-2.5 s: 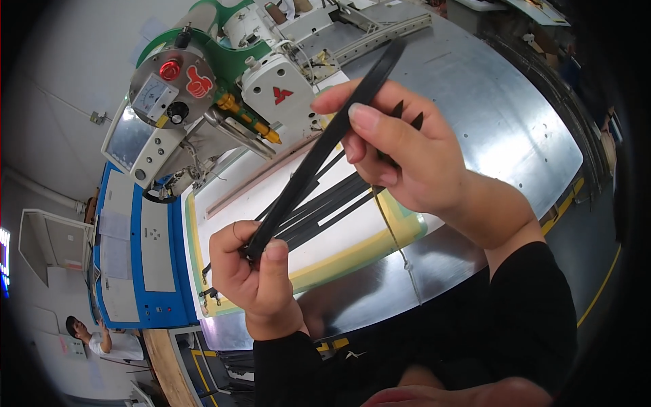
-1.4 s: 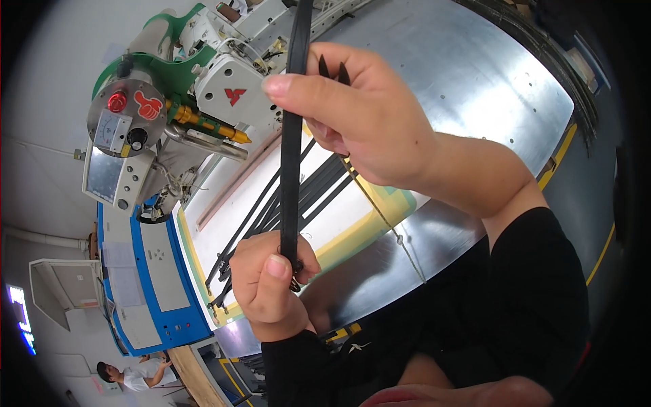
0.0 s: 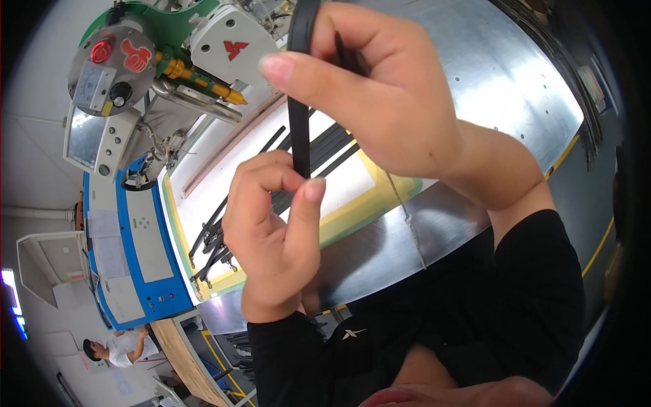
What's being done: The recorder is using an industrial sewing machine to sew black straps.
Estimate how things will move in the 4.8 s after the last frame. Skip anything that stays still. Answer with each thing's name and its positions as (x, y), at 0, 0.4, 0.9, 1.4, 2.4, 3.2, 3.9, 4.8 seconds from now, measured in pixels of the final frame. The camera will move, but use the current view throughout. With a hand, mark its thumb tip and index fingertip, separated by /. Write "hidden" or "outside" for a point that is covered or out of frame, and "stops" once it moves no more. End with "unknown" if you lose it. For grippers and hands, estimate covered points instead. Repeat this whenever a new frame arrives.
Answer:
black strap with metal clasp: (299, 117) (291, 100) (294, 66) (353, 16) (350, 5) (331, 163) (323, 329) (253, 362)
black thread snips: (351, 59) (319, 58) (348, 24) outside outside (448, 35) hidden (314, 329)
left hand: (311, 179)/(294, 184) (335, 221)/(319, 212) (340, 247)/(329, 236) (305, 314)/(303, 301) (294, 319)/(306, 308) (278, 317)/(285, 312) (337, 347)/(340, 343) (197, 376)/(203, 355)
right hand: (273, 75)/(317, 93) (268, 74)/(296, 84) (280, 33)/(283, 46) outside unknown

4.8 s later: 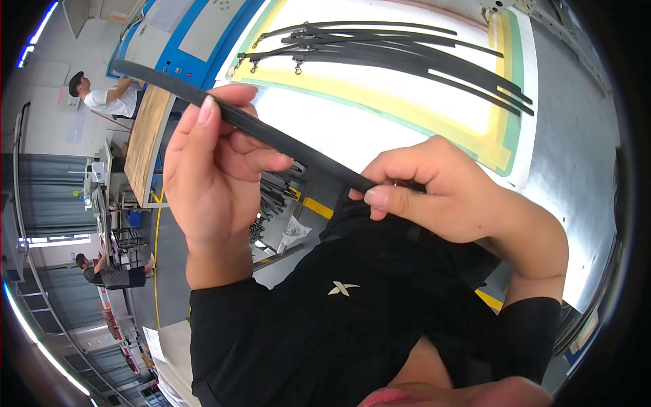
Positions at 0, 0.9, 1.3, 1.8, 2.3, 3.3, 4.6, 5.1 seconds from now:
black strap with metal clasp: (300, 153) (304, 150) (300, 152) (188, 136) (251, 167) hidden hidden hidden
black thread snips: (409, 185) (414, 182) (409, 184) (422, 162) (429, 148) hidden hidden hidden
black strap with metal clasp: (361, 22) (361, 22) (361, 22) (361, 22) (361, 22) (361, 22) (428, 51) (489, 76)
left hand: (191, 110)/(242, 86) (197, 115)/(247, 85) (194, 112)/(236, 89) (106, 113)/(110, 110) (235, 160)/(234, 151) (226, 145)/(225, 145) (313, 38)/(318, 46) (376, 41)/(372, 38)
right hand: (371, 201)/(373, 205) (372, 191)/(376, 201) (370, 194)/(371, 198) (389, 175)/(382, 165) (398, 160)/(394, 157) (385, 171)/(392, 172) (326, 60)/(328, 52) (410, 46)/(407, 45)

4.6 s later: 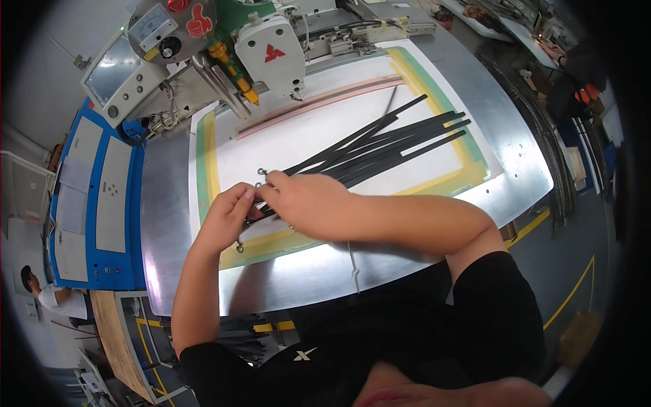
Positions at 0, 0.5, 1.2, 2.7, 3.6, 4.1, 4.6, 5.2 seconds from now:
black strap with metal clasp: (346, 140) (398, 123) (344, 118) (371, 110) (366, 113) (387, 103) (387, 106) (373, 105)
left hand: (252, 193)/(258, 197) (310, 164)/(302, 163) (319, 128)/(305, 105) (318, 133)/(308, 137) (316, 134)/(308, 137) (310, 128)/(306, 131) (292, 120)/(291, 122) (280, 122)/(276, 119)
right hand: (285, 210)/(279, 201) (341, 150)/(337, 150) (357, 104)/(343, 109) (413, 89)/(411, 85) (412, 97)/(396, 86) (335, 124)/(333, 119) (325, 115)/(319, 111) (316, 119)/(311, 118)

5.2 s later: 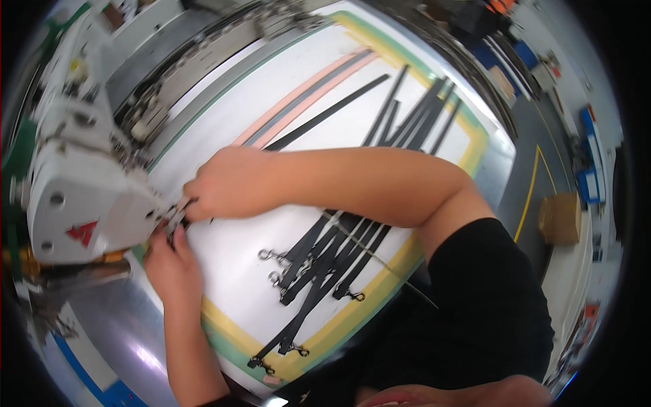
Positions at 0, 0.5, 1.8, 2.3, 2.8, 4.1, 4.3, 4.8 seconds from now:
black thread snips: hidden (228, 194) (225, 192) (226, 193) (205, 161) hidden hidden hidden
black strap with metal clasp: (283, 141) (279, 126) (288, 120) (289, 118) (291, 117) (266, 124) (272, 120) (264, 130)
left hand: (173, 231)/(166, 223) (176, 227)/(164, 213) (181, 226)/(184, 209) (185, 232)/(187, 204) (188, 226)/(191, 200) (187, 234)/(182, 204) (188, 234)/(184, 204) (190, 231)/(188, 202)
right hand: (215, 210)/(208, 210) (221, 185)/(212, 192) (223, 183)/(222, 185) (223, 184)/(218, 188) (206, 176)/(199, 157) (363, 60)/(384, 40) (374, 55)/(396, 40) (393, 57)/(379, 50)

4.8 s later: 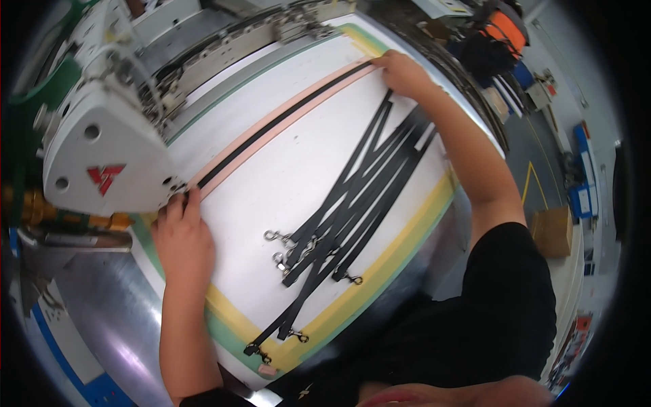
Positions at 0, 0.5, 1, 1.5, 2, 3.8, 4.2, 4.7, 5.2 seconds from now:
black thread snips: hidden hidden (238, 185) (230, 193) (226, 192) (223, 196) (226, 195) (223, 197) (224, 189)
left hand: (191, 219)/(190, 191) (204, 204)/(197, 176) (202, 217)/(189, 195) (209, 219)/(193, 200) (216, 220)/(190, 197) (216, 215)/(185, 193) (216, 215)/(186, 192) (216, 214)/(187, 191) (219, 207)/(194, 184)
right hand: (387, 68)/(374, 62) (343, 87)/(344, 89) (245, 184)/(226, 172) (237, 181)/(233, 178) (231, 180)/(219, 174) (234, 180)/(223, 174) (233, 181)/(233, 178) (230, 185)/(229, 182) (231, 179)/(216, 172)

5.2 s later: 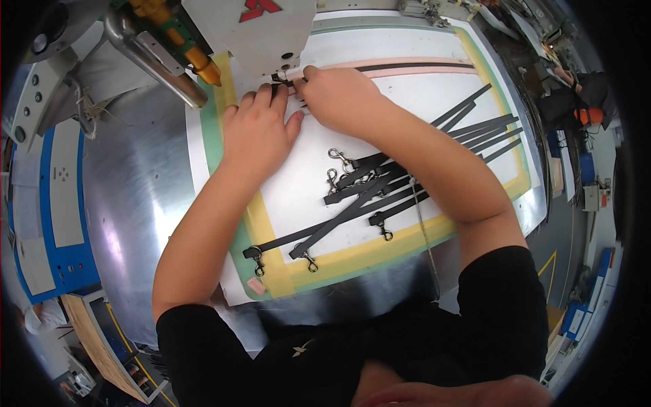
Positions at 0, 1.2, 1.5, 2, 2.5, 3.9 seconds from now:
left hand: (294, 116)/(281, 87) (328, 110)/(308, 79) (334, 111)/(309, 80) (390, 102)/(360, 69) (384, 105)/(355, 71) (432, 101)/(404, 68)
right hand: (316, 98)/(305, 88) (391, 85)/(366, 71) (424, 86)/(398, 69) (413, 84)/(396, 69) (449, 84)/(428, 67) (456, 87)/(440, 72)

